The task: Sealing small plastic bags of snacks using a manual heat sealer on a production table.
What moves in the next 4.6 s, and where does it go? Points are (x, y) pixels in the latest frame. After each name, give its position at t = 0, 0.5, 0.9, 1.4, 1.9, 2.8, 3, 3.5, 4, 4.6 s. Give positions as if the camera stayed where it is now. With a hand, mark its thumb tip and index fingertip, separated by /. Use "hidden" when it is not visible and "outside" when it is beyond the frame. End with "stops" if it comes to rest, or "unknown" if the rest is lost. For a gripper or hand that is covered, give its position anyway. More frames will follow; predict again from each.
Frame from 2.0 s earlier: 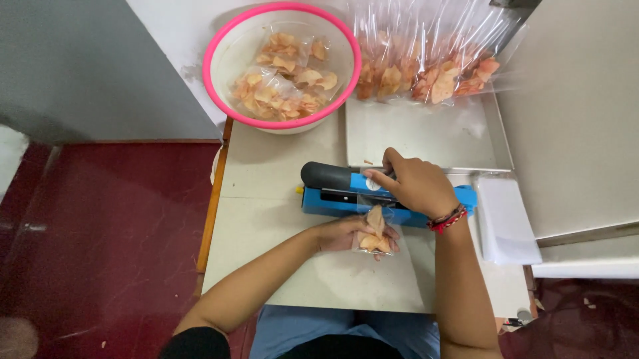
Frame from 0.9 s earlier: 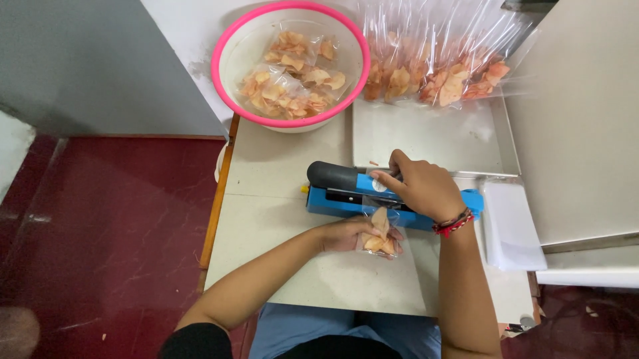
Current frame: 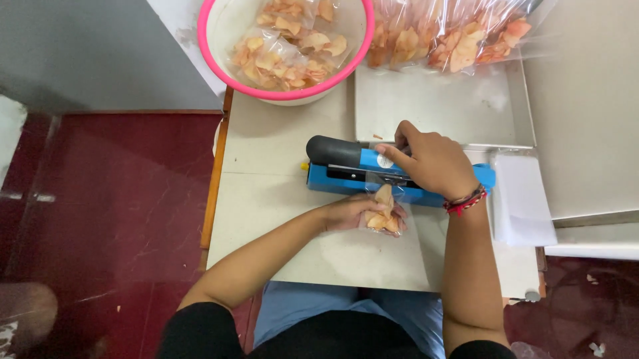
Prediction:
right hand: (379, 147)/(399, 149) (379, 145)/(395, 145) (376, 149)/(393, 144) (377, 148)/(393, 143) (377, 148)/(392, 144) (390, 142)/(391, 143) (388, 145)/(390, 144) (368, 162)/(389, 144) (364, 174)/(386, 143) (372, 153)/(387, 144)

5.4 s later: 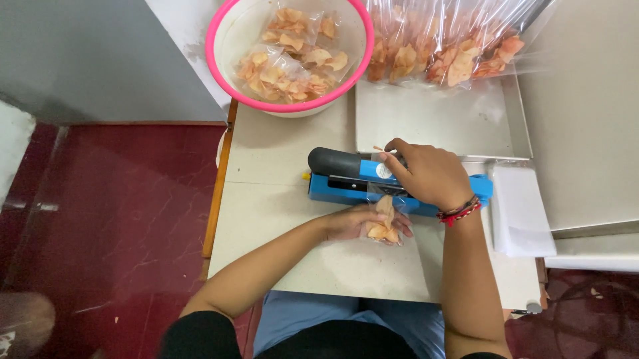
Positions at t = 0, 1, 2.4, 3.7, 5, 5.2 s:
small clear bag of chips: (384, 220) (384, 220) (386, 219) (386, 218) (393, 235) (392, 236)
left hand: (386, 215)/(410, 219) (386, 219)/(411, 220) (390, 221)/(405, 227) (393, 232)/(407, 229) (396, 262)/(409, 254) (394, 262)/(408, 253)
right hand: (384, 155)/(388, 154) (385, 154)/(393, 164) (383, 153)/(394, 163) (408, 146)/(398, 158) (437, 140)/(421, 159) (436, 140)/(420, 159)

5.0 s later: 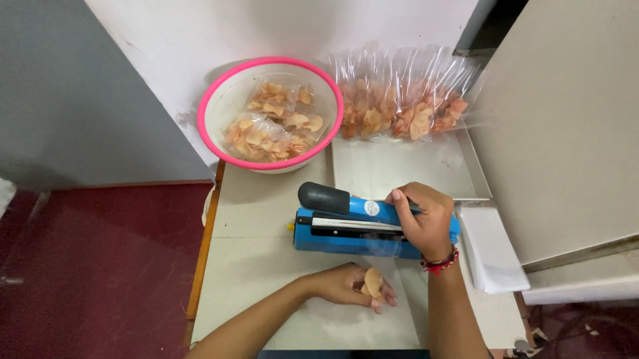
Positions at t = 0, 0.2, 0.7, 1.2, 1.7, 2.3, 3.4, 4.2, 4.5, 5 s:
small clear bag of chips: (374, 279) (374, 280) (372, 275) (371, 280) (371, 278) (371, 268) (375, 272) (373, 272) (371, 265) (373, 263)
left hand: (379, 306)/(392, 298) (378, 306)/(391, 297) (382, 297)/(391, 293) (383, 300)/(391, 290) (387, 297)/(375, 297) (381, 285)/(390, 275) (357, 250)/(380, 247) (367, 262)/(376, 259) (374, 278)/(373, 284) (374, 270)/(380, 275)
right hand: (398, 188)/(388, 205) (398, 188)/(388, 205) (401, 187)/(391, 198) (450, 316)/(436, 286) (380, 293)/(378, 283) (403, 275)/(407, 263) (390, 265)/(389, 254) (385, 258)/(392, 241) (386, 249)/(392, 233) (420, 213)/(421, 204)

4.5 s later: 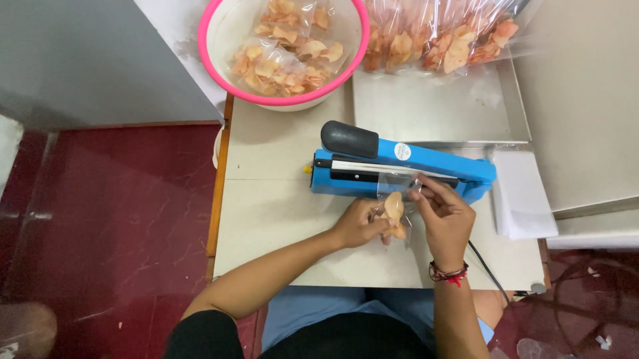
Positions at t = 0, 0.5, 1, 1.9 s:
left hand: (396, 222)/(395, 228) (395, 214)/(401, 219) stops
right hand: (412, 193)/(420, 177) (461, 154)/(463, 144) (390, 136)/(386, 129) (383, 150)/(387, 153)

